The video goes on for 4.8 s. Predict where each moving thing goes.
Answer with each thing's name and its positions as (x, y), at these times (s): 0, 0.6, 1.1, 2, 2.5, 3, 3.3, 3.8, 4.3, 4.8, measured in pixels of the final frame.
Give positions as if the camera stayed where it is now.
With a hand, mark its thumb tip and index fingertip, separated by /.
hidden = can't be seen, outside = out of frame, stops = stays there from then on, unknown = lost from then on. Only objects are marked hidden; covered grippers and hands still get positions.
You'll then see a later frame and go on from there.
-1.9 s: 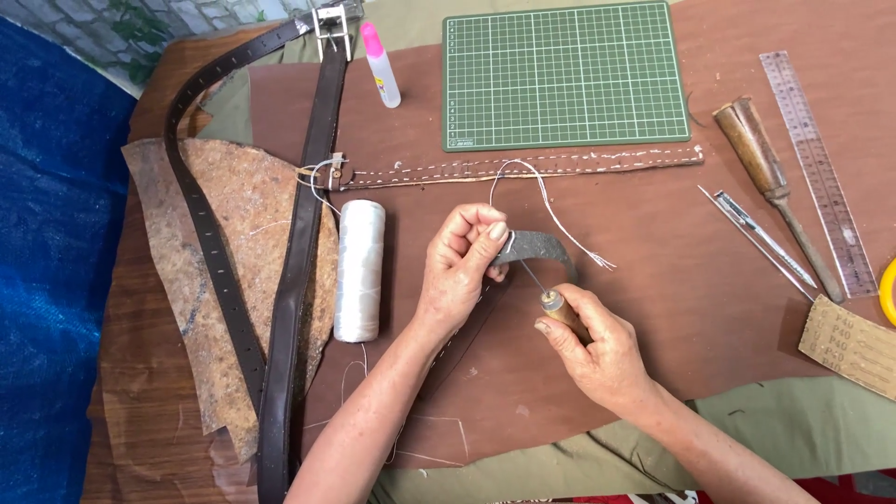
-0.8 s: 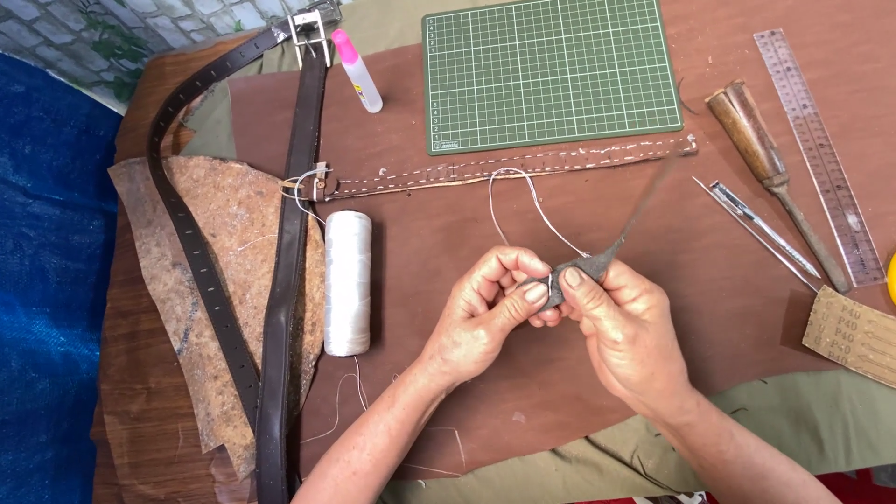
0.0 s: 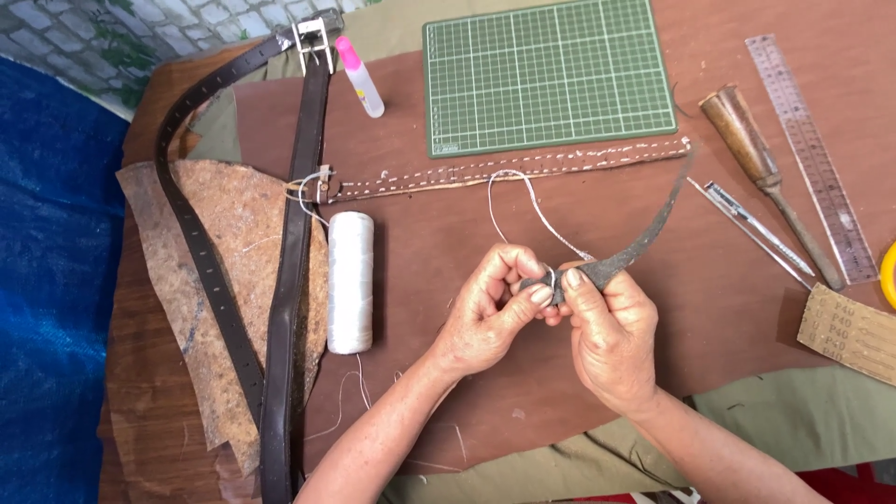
brown leather strap with grey back, partly stitched: (563, 283) (574, 277) (549, 288) (543, 274) (543, 271) (544, 269) (544, 268) (537, 269) (538, 285) (546, 279)
white sewing thread: (529, 188) (525, 192) (520, 197) (520, 221) (525, 221) (561, 276) (567, 275) (525, 229) (515, 227) (540, 256)
left hand: (545, 291)/(541, 271) (545, 294)/(539, 266) (533, 293)/(532, 252) (526, 280)/(521, 255) (527, 276)/(522, 255) (528, 278)/(523, 257) (529, 277)/(524, 256) (530, 279)/(523, 256) (527, 276)/(520, 255) (529, 284)/(522, 264)
right hand: (569, 271)/(559, 270) (651, 234)/(683, 211) (569, 251)/(512, 225) (565, 264)/(546, 252) (579, 279)/(565, 267) (593, 273)/(584, 282) (589, 285)/(576, 280) (579, 280)/(551, 276) (539, 264)/(527, 265) (541, 226)/(533, 230)

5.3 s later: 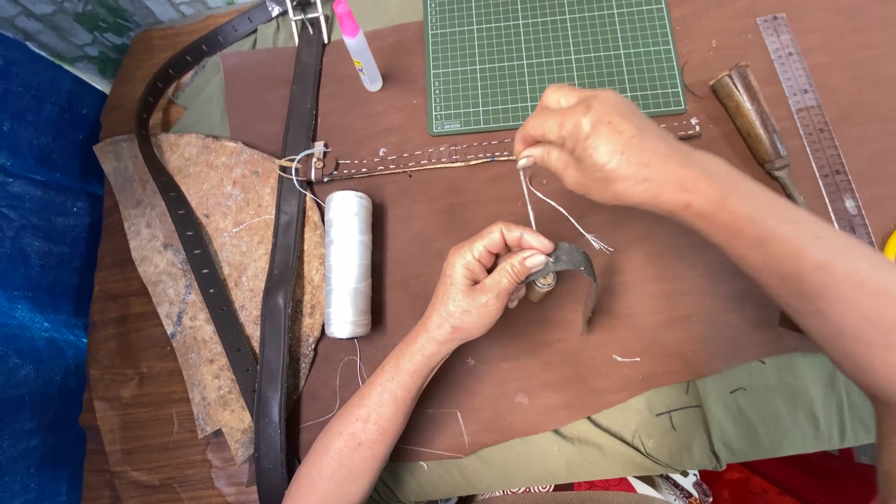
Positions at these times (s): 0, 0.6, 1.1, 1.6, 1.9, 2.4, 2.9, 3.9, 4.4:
brown leather strap with grey back, partly stitched: (563, 258) (537, 231) (529, 226) (531, 237) (538, 236) (541, 222) (541, 228) (535, 236) (529, 233)
awl with light wooden handle: (540, 284) (531, 270) (545, 290) (559, 309) (575, 297) (558, 301) (569, 318) (569, 309) (561, 293)
white sewing thread: (532, 192) (552, 163) (555, 165) (559, 164) (567, 163) (564, 159) (565, 159) (557, 166) (553, 165)
left hand: (539, 254)/(546, 251) (514, 228)/(525, 224) (498, 213)/(505, 212) (509, 221)/(515, 211) (555, 261)/(538, 231) (517, 232)/(513, 233) (520, 226)/(519, 236) (503, 233)/(522, 226) (510, 244)/(526, 238)
right hand: (525, 154)/(520, 153) (538, 288)/(552, 258) (529, 299)/(527, 287) (550, 319)/(539, 316) (565, 307)/(554, 306) (541, 314)/(544, 302) (567, 296)/(537, 312) (566, 291)/(538, 299) (554, 310)/(555, 277)

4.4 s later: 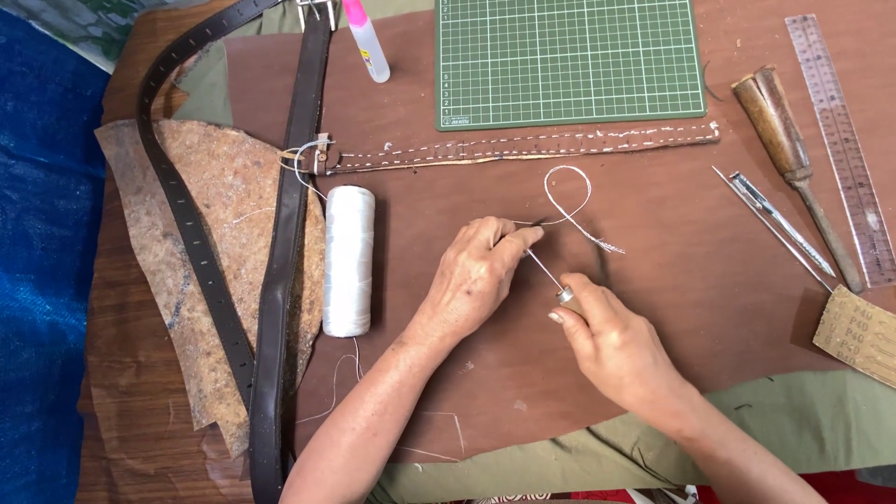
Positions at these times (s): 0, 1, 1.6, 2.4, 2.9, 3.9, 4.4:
brown leather strap with grey back, partly stitched: (539, 238) (539, 231) (532, 241) (540, 236) (542, 223) (521, 218) (538, 228)
white sewing thread: (567, 168) (585, 176) (585, 177) (588, 181) (585, 176) (572, 168) (578, 165)
left hand: (519, 248)/(535, 243) (526, 241)/(531, 231) (520, 234)/(527, 239) (517, 244)/(528, 223) (515, 246)/(534, 240) (520, 245)/(534, 234) (523, 243)/(522, 230)
right hand: (561, 317)/(564, 282) (561, 304)/(569, 271) (568, 311)/(562, 286) (573, 310)/(565, 286) (568, 302)/(554, 287) (571, 309)/(565, 283) (580, 294)/(563, 278)

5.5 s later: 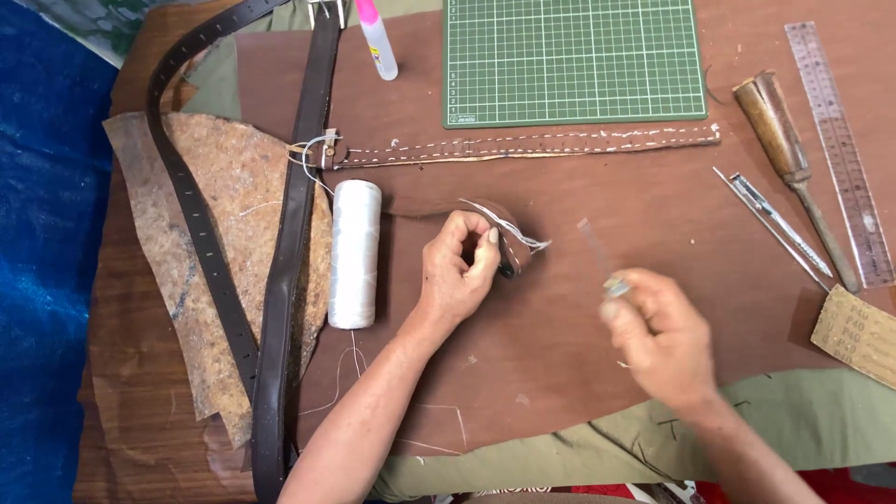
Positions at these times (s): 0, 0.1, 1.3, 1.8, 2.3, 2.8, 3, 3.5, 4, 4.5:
brown leather strap with grey back, partly stitched: (507, 256) (510, 259) (537, 246) (521, 238) (508, 229) (524, 246) (546, 235) (598, 201) (621, 153) (615, 145)
awl with light wooden handle: (617, 288) (629, 266) (605, 267) stops
white sewing thread: (510, 227) (510, 228) (639, 220) (671, 207) (686, 131) (659, 141) (701, 121) (733, 132) (724, 82) (702, 127)
left hand: (493, 235)/(493, 238) (496, 238)/(494, 241) (531, 256)/(539, 243) (512, 245)/(520, 232) (504, 236)/(510, 224) (520, 249)/(534, 239) (532, 267)/(542, 256) (548, 267)/(545, 275) (524, 293)/(533, 282) (513, 252)/(519, 237)
right hand: (608, 303)/(615, 274) (618, 281)/(629, 254) (720, 221)/(703, 232) (874, 205)/(832, 204) outside/(873, 195) (543, 193)/(544, 205) (598, 124)/(607, 157) (638, 129)/(639, 155) (679, 115)/(730, 85) (531, 228)/(532, 266)

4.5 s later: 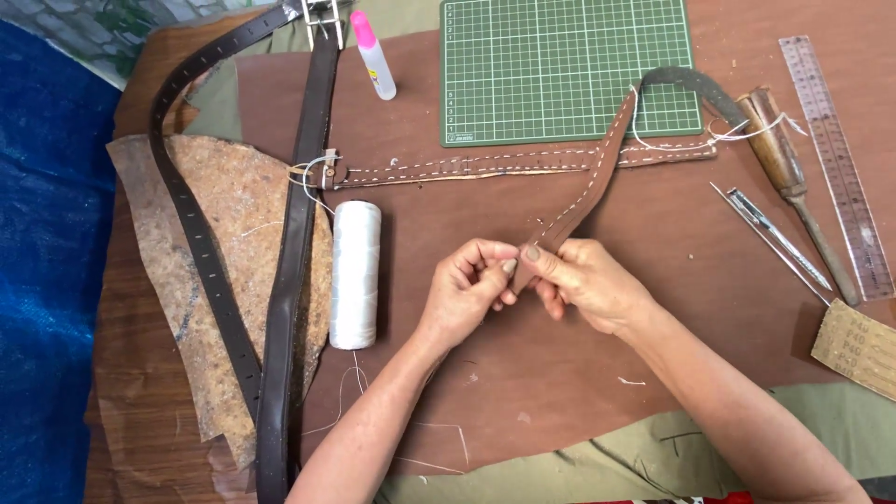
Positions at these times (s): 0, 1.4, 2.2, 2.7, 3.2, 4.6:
brown leather strap with grey back, partly stitched: (608, 161) (647, 222) (552, 258) (549, 275) (540, 289) (502, 308)
white sewing thread: (693, 144) (774, 125) (694, 160) (706, 158) (683, 164) (635, 170)
left hand: (510, 267)/(515, 252) (558, 315)/(506, 321) (554, 296)/(549, 285) (541, 295)/(515, 307) (525, 272)/(529, 261) (508, 271)/(513, 266)
right hand: (526, 244)/(529, 281) (696, 136)/(728, 163) (547, 247)/(559, 262) (620, 197)/(630, 208) (576, 222)/(578, 234) (515, 282)/(505, 272)

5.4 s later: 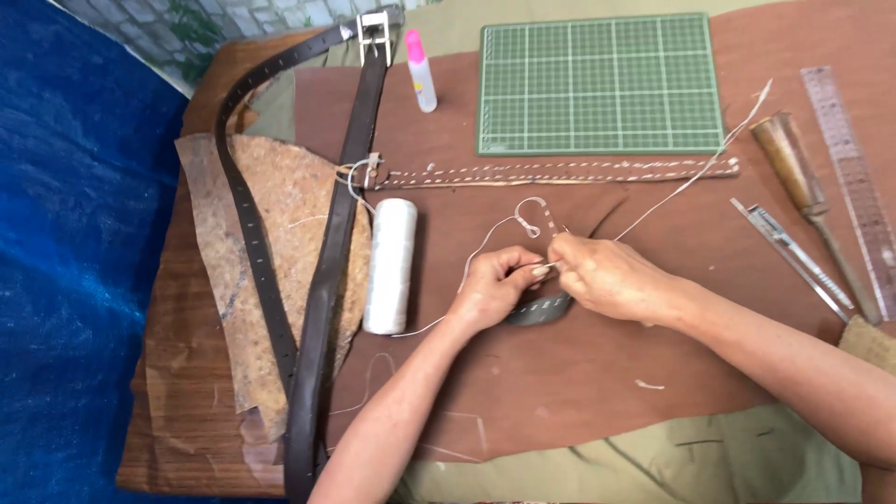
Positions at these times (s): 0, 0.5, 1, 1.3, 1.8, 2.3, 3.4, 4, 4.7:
brown leather strap with grey back, partly stitched: (532, 308) (531, 304) (527, 300) (519, 298) (526, 306) (532, 304) (529, 290) (563, 293) (539, 279)
awl with light wooden handle: (620, 282) (620, 282) (620, 282) (620, 282) hidden hidden (618, 276) (677, 208) (677, 241)
white sewing thread: (693, 179) (650, 194) (687, 141) (676, 174) (663, 182) (659, 186) (568, 384) (584, 380) (597, 371)
left hand: (540, 273)/(545, 269) (535, 273)/(531, 284) (534, 269)/(528, 280) (520, 246)/(537, 271) (534, 278)/(537, 252) (528, 273)/(531, 250) (525, 271)/(531, 250) (560, 319)/(567, 279) (582, 315)/(601, 284)
right hand: (565, 272)/(561, 264) (672, 197)/(672, 196) (803, 64)/(806, 53) (598, 233)/(574, 229) (560, 247)/(547, 218) (566, 258)/(555, 253) (621, 299)/(635, 283) (609, 226)/(638, 223) (684, 251)/(695, 223)

